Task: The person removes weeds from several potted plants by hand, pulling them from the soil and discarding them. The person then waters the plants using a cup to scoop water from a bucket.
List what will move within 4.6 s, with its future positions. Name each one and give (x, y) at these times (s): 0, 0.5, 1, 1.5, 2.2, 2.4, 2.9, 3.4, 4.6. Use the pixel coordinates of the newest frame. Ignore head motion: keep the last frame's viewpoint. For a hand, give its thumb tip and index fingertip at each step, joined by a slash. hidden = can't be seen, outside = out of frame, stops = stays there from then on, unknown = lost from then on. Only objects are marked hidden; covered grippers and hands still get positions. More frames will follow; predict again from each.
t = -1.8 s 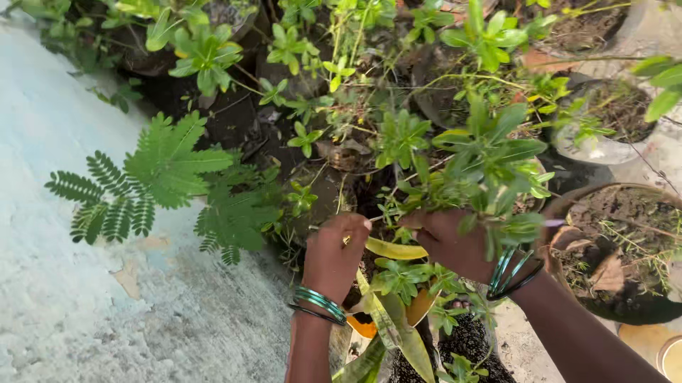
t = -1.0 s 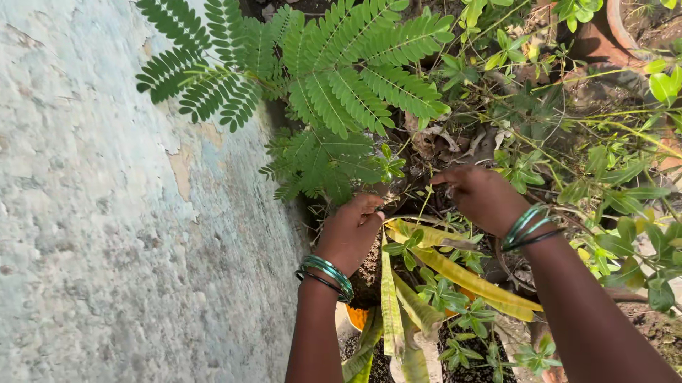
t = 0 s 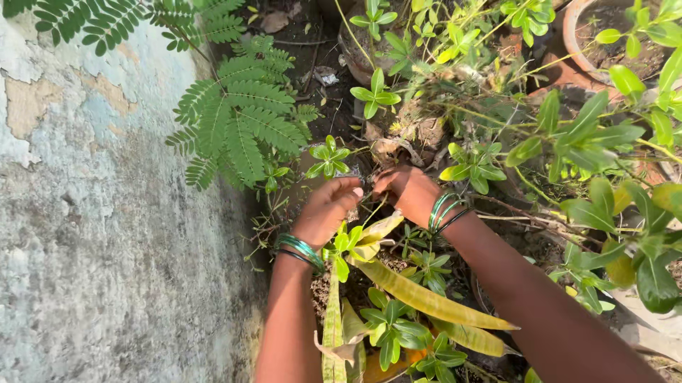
pale dried leaf: hidden hidden hidden hidden (400, 153) (391, 146) (363, 106) hidden hidden
left hand: (358, 196)/(359, 183) (373, 176)/(375, 167) (378, 183)/(379, 172) (334, 130)/(329, 123) (378, 144)/(376, 127) (365, 148)/(361, 138) (336, 114)/(331, 110) (318, 97)/(318, 94) (355, 123)/(349, 114)
right hand: (393, 197)/(376, 192) (390, 183)/(380, 178) (395, 175)/(380, 170) (398, 155)/(383, 141) (413, 118)/(416, 97) (418, 120)/(417, 103) (428, 121)/(423, 106) (417, 122)/(412, 109) (413, 123)/(410, 109)

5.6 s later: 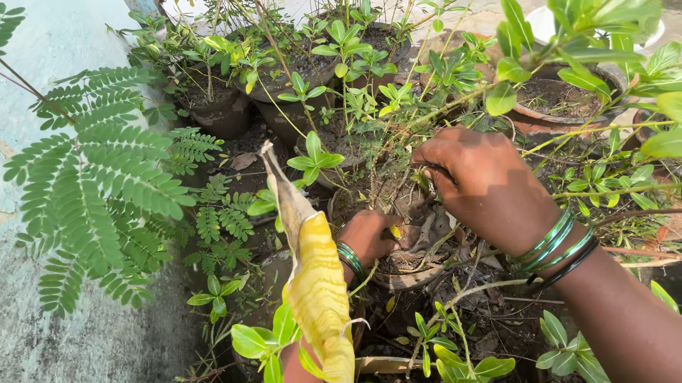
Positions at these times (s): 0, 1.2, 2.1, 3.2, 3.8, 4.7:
small dark metal digging tool: (428, 166) (444, 151) (439, 151) (441, 153) (438, 157) (442, 161)
curled brown dried leaf: (405, 234) (376, 215) (384, 223) hidden (257, 148) hidden
left hand: (389, 244)/(398, 222) (284, 188)/(284, 187) (360, 221)/(382, 207) (290, 191)/(285, 181) (251, 149)/(254, 150) (378, 202)/(380, 191)
right hand: (433, 173)/(419, 151) (443, 158)/(427, 138) (436, 160)/(422, 142) (434, 161)/(424, 144) (430, 164)/(420, 146) (446, 166)/(438, 152)

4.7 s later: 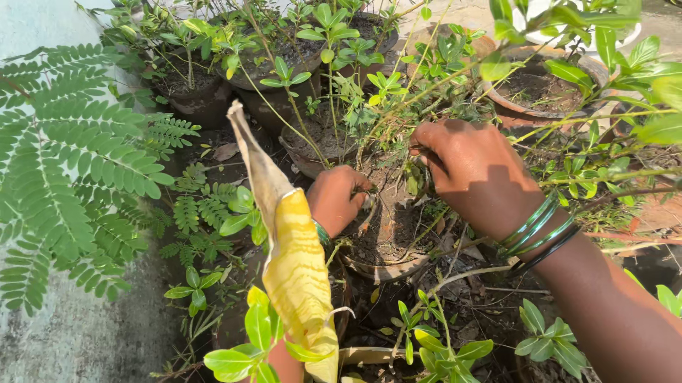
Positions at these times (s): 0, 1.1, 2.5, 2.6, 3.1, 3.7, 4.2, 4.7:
small dark metal digging tool: (425, 152) hidden hidden hidden hidden (409, 160) (411, 164) (416, 165)
wilted pale green leaf: hidden (411, 198) (407, 188) (406, 194) (321, 205) hidden hidden hidden
left hand: (364, 198)/(366, 187) (382, 221)/(396, 219) (385, 222)/(391, 219) (384, 217)/(386, 216) (302, 178)/(308, 191) (328, 208)/(323, 210) (388, 226)/(393, 214) (347, 191)/(345, 187)
right hand: (430, 157)/(422, 142) (456, 142)/(441, 116) (451, 145)/(437, 128) (449, 145)/(435, 129) (447, 149)/(435, 134) (424, 163)/(397, 148) (426, 162)/(400, 152) (429, 167)/(405, 153)

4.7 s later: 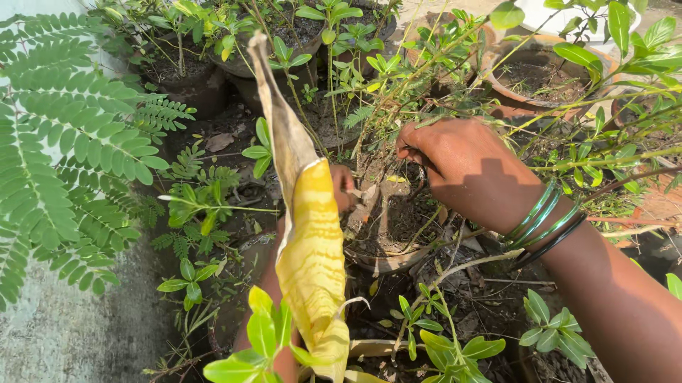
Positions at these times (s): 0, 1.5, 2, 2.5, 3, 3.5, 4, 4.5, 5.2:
small dark metal digging tool: (418, 160) (412, 168) (408, 169) hidden hidden hidden hidden hidden (367, 231)
left hand: (342, 186)/(340, 182) (336, 186)/(332, 185) (341, 197)/(341, 187) (345, 232)/(356, 229) (329, 254)/(336, 232) (330, 244)/(343, 230) (330, 244)/(331, 240) (330, 250)/(329, 242) (336, 245)/(333, 237)
right hand: (432, 161)/(407, 146) (429, 167)/(402, 150) (419, 162)/(401, 150) (419, 188)/(413, 181) (424, 186)/(411, 181) (399, 198)/(399, 198) (399, 197)/(400, 192) (376, 204)/(385, 208) (374, 198)/(375, 202)

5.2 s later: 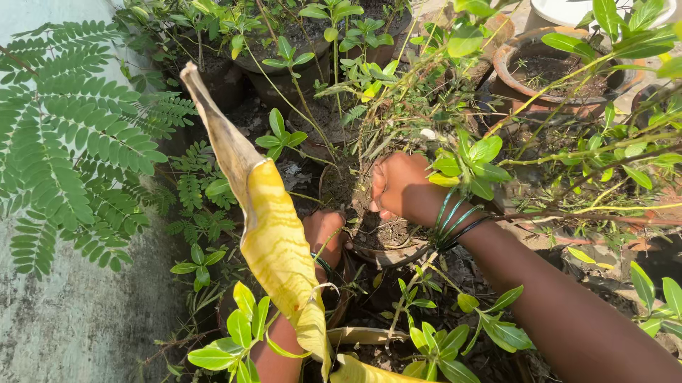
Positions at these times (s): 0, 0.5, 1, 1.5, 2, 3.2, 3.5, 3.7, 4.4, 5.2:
small dark metal digging tool: (370, 220) (377, 201) hidden hidden hidden hidden (461, 125) (457, 126) (467, 121) (463, 117)
right hand: (378, 189)/(379, 193) (382, 182)/(389, 184) (415, 157)/(425, 158) (424, 145)/(432, 143) (438, 127)/(446, 130) (454, 138)/(458, 118) (452, 134)/(458, 115) (451, 140)/(450, 121) (450, 128)/(458, 124) (464, 124)/(463, 118)

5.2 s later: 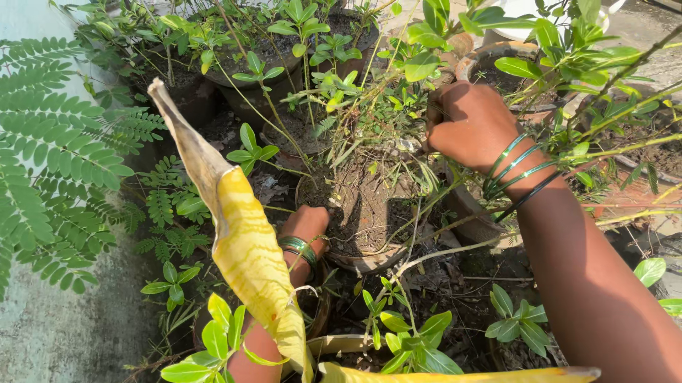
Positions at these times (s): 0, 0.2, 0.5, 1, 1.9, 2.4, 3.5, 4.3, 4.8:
small dark metal digging tool: (434, 122) (432, 121) (434, 123) (437, 118) (407, 141) hidden hidden hidden hidden
left hand: (318, 238)/(322, 226) (352, 220)/(364, 213) (378, 228)/(415, 211) (374, 222)/(406, 211) (288, 217)/(292, 206) (292, 236)/(290, 230) (281, 224)/(280, 208) (302, 226)/(299, 213) (303, 236)/(301, 223)
right hand: (434, 129)/(434, 123) (432, 135)/(435, 134) (437, 134)/(439, 133) (436, 130)/(434, 127) (397, 163)/(393, 159) (338, 207)/(337, 206) (353, 170)/(359, 173) (340, 176)/(344, 174) (365, 182)/(369, 178)

